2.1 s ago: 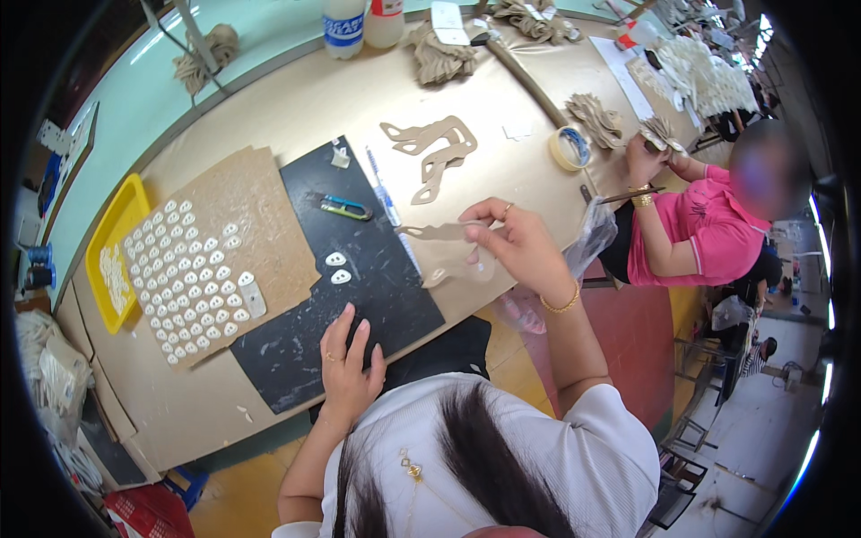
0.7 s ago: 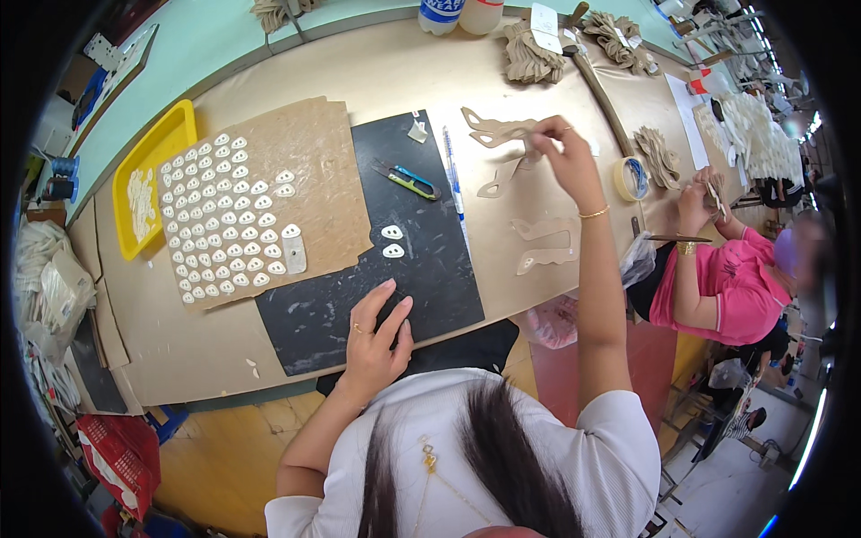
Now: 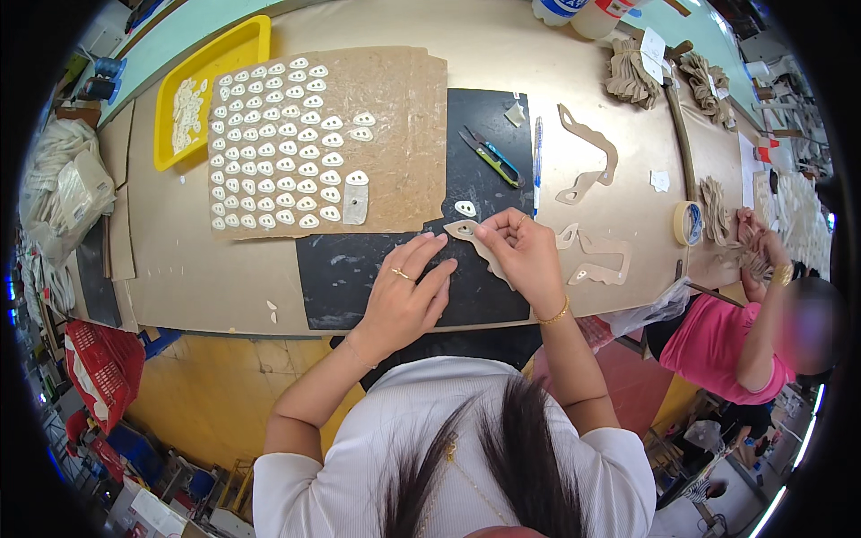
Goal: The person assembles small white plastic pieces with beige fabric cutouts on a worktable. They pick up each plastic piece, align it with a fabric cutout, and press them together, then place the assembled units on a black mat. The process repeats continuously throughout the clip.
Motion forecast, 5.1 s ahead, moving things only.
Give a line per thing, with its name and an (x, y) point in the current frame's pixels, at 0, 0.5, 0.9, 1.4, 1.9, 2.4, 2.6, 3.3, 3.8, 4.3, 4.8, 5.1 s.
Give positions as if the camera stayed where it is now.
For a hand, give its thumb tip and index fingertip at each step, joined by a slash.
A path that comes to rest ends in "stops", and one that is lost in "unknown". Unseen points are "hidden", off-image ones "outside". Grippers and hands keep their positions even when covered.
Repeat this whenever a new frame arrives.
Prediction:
beige fabric cutout: (498, 265) (484, 256) (482, 255) (493, 268) (494, 268) (499, 267) (497, 267) (502, 271) (510, 268) (501, 267) (510, 272) (520, 300)
left hand: (441, 284)/(451, 262) (445, 280)/(450, 267) (446, 278)/(454, 259) (451, 277)/(464, 235) (453, 278)/(466, 237) (454, 276)/(466, 235) (454, 277)/(466, 235) (460, 266)/(469, 234) (454, 274)/(469, 249) (453, 267)/(466, 246) (448, 263)/(461, 245) (451, 286)/(474, 270)
right hand: (475, 229)/(484, 232) (472, 225)/(480, 234) (469, 224)/(479, 232) (471, 230)/(481, 231) (475, 233)/(487, 234) (482, 230)/(498, 231) (475, 227)/(495, 230) (485, 217)/(496, 220) (538, 264)/(547, 265) (537, 260)/(534, 249) (528, 307)/(514, 298) (538, 317)/(541, 309)

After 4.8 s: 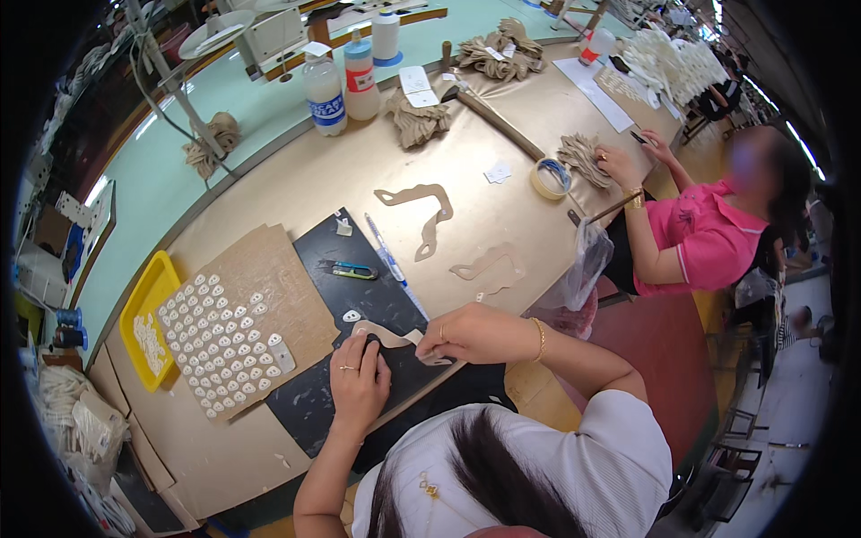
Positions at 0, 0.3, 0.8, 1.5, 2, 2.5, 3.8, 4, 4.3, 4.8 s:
beige fabric cutout: (406, 339) (423, 354) (521, 317) (490, 267) (476, 259) (501, 248) stops
beige fabric cutout: (439, 191) (439, 191) (439, 191) (439, 191) (439, 191) (439, 191) (381, 320) (375, 320) stops
small white plastic piece: hidden hidden hidden (476, 314) (453, 290) (477, 284) (470, 286) stops
left hand: (378, 359)/(374, 342) (393, 374)/(395, 352) (402, 383)/(414, 360) (397, 376)/(405, 352) (395, 374)/(403, 349) (396, 373)/(403, 350) (360, 360)/(352, 341) (370, 357)/(361, 337) (373, 357)/(364, 333) (370, 351)/(365, 327)
right hand: (440, 353)/(425, 354) (445, 356)/(442, 349) (515, 304)/(514, 298) (498, 273)/(483, 246) (489, 254)/(485, 234) (511, 237)/(510, 225) (367, 309)/(377, 314) stops

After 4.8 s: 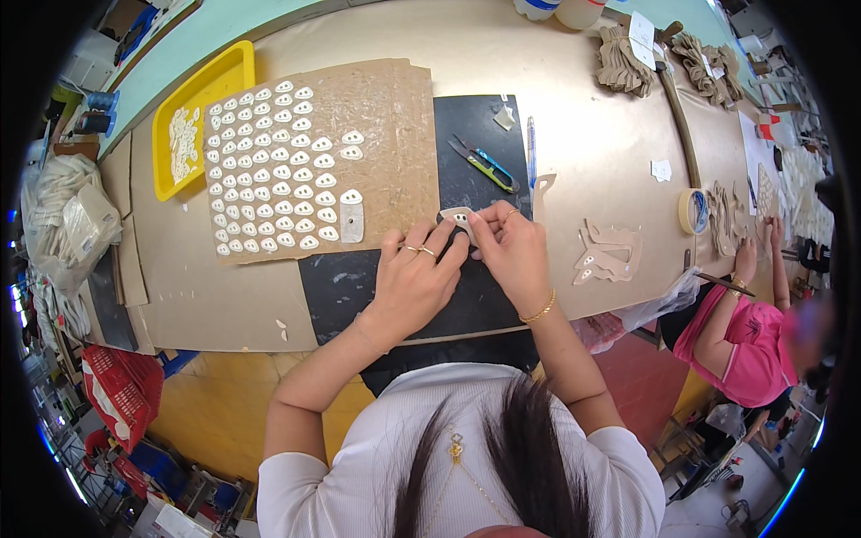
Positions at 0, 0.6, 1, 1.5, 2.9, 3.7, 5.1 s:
beige fabric cutout: (471, 231) (473, 232) (475, 231) (478, 237) (502, 255) (510, 238) hidden
left hand: (448, 260)/(462, 234) (446, 261)/(460, 227) (448, 260)/(463, 227) (454, 260)/(464, 227) (472, 252)/(474, 222) (457, 238)/(464, 205) (346, 264)/(329, 240)
right hand: (469, 215)/(475, 226) (474, 225)/(484, 234) (475, 222)/(486, 233) (474, 217)/(488, 231) (522, 227)/(528, 219) (521, 219)/(532, 221) (574, 272)/(571, 257)

